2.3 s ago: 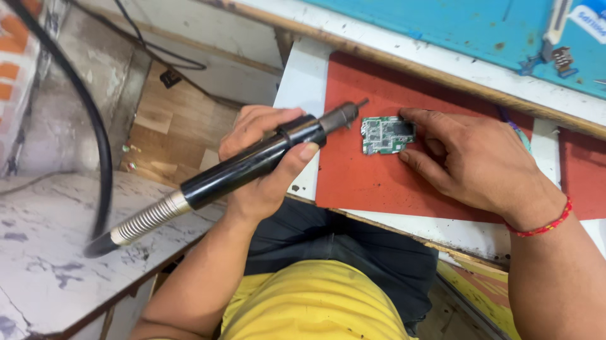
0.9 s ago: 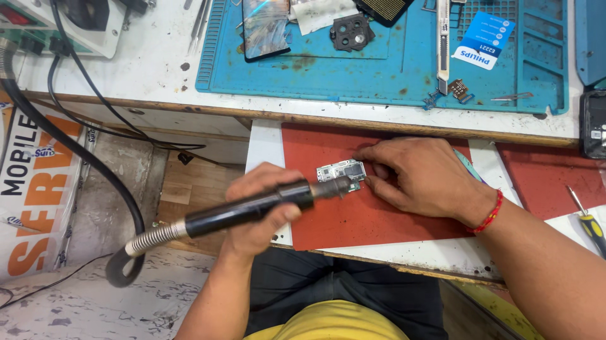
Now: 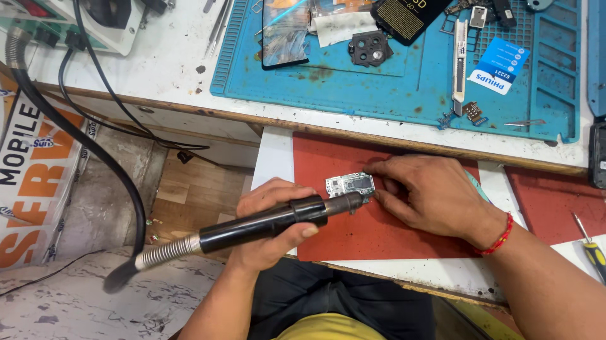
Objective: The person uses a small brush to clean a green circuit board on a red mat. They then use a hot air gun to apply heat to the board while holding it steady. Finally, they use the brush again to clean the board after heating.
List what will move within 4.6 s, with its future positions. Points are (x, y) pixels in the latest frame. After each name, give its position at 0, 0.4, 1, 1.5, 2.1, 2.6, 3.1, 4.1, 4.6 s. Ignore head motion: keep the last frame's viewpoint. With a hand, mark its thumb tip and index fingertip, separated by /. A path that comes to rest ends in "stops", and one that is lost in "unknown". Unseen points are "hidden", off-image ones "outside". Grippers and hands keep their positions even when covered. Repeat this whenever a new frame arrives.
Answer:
black hot air gun: (254, 228) (239, 214) (241, 228) (241, 218) (243, 227) (237, 220) (241, 224) (244, 216) (247, 216)
left hand: (311, 217)/(304, 186) (306, 207)/(298, 183) (302, 208)/(294, 183) (306, 212)/(300, 189) (308, 214)/(297, 184) (304, 216)/(299, 192) (306, 215)/(296, 184) (308, 211)/(301, 181) (312, 215)/(306, 187)

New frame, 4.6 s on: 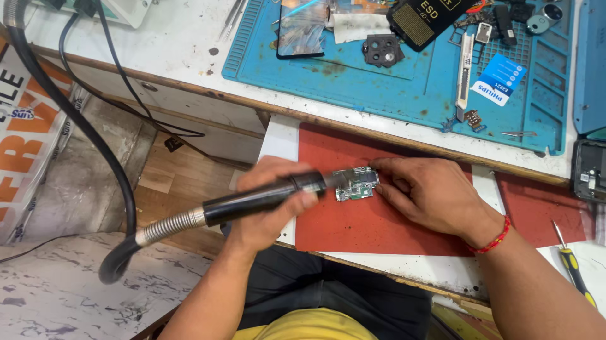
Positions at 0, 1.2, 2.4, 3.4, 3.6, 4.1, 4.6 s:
black hot air gun: (254, 201) (260, 212) (237, 211) (246, 221) (250, 220) (254, 223) (253, 213)
left hand: (319, 205)/(313, 178) (321, 207)/(311, 178) (301, 215)/(295, 183) (310, 218)/(303, 186) (314, 224)/(306, 188) (317, 226)/(308, 189) (314, 218)/(305, 182)

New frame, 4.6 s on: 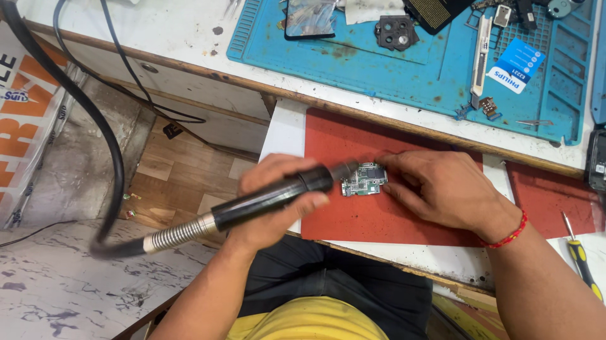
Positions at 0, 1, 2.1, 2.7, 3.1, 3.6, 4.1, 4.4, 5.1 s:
black hot air gun: (260, 202) (256, 200) (252, 203) (246, 200) (252, 217) (260, 212) (257, 213) (256, 209) (253, 201)
small green circuit board: (364, 178) (361, 178) (372, 166) stops
left hand: (324, 208)/(314, 171) (322, 201)/(310, 167) (319, 205)/(313, 177) (315, 193)/(302, 167) (318, 213)/(310, 177) (323, 210)/(315, 178) (322, 213)/(314, 177) (320, 200)/(310, 172) (316, 200)/(308, 171)

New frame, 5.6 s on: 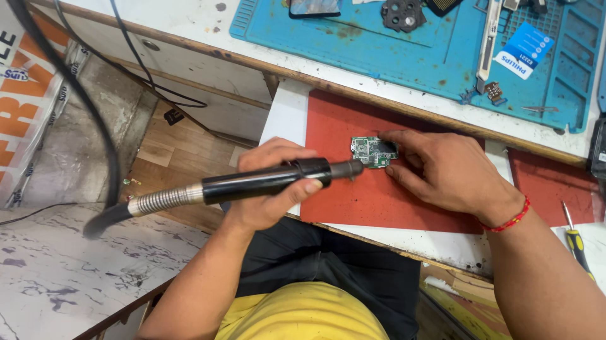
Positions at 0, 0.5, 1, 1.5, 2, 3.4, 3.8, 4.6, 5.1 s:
small green circuit board: (374, 152) (372, 149) (370, 148) (366, 149) (361, 152) (362, 155) (364, 154) (365, 155) (377, 152)
left hand: (318, 179)/(311, 153) (323, 181)/(315, 155) (320, 175)/(310, 150) (318, 175)/(304, 143) (322, 177)/(308, 141) (323, 186)/(316, 150) (322, 176)/(309, 140) (320, 193)/(315, 151) (322, 194)/(317, 156)

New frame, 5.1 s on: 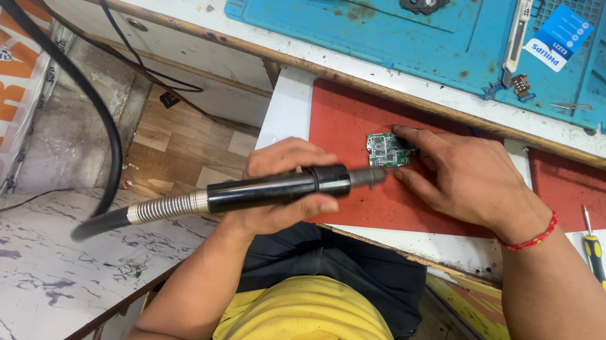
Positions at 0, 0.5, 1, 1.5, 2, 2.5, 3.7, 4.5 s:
black hot air gun: (265, 191) (265, 189) (259, 180) (255, 178) (248, 174) (254, 172) (261, 179) (267, 183)
small green circuit board: (391, 149) (391, 150) (393, 152) (390, 150) (391, 151) (393, 150) (391, 149) (375, 156)
left hand: (333, 197)/(327, 154) (333, 195)/(329, 155) (332, 183)/(319, 142) (328, 178)/(317, 143) (322, 170)/(310, 139) (328, 173)/(316, 137) (332, 182)/(320, 141) (339, 193)/(328, 148)
right hand: (399, 173)/(396, 125) (403, 171)/(398, 129) (402, 172)/(400, 129) (398, 171)/(398, 129) (402, 172)/(396, 129) (399, 171)/(396, 127) (416, 157)/(422, 130) (401, 163)/(400, 137)

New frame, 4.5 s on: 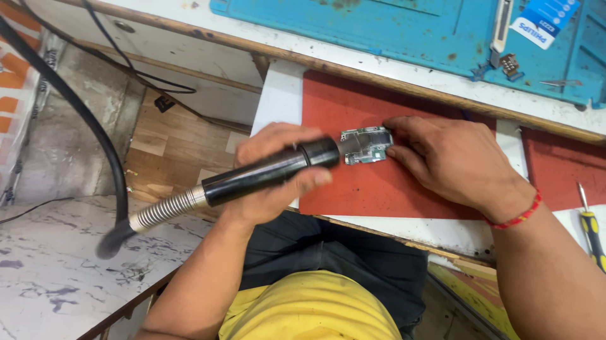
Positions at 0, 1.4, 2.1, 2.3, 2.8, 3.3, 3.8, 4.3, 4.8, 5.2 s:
black hot air gun: (258, 176) (247, 165) (228, 177) (235, 169) (236, 171) (239, 168) (236, 168) (248, 182) (255, 181) (246, 173)
left hand: (331, 183)/(318, 138) (321, 160)/(306, 125) (295, 166)/(291, 135) (303, 158)/(298, 133) (312, 160)/(301, 134) (317, 165)/(309, 146) (312, 163)/(301, 137) (321, 177)/(308, 140) (327, 182)/(317, 142) (323, 179)/(314, 143)
right hand: (393, 151)/(391, 124) (389, 153)/(386, 127) (380, 191)/(406, 164) (378, 189)/(380, 118) (371, 178)/(371, 111) (370, 179)/(374, 112) (371, 184)/(375, 115) (396, 153)/(375, 120) (389, 149)/(386, 122) (390, 153)/(385, 126)

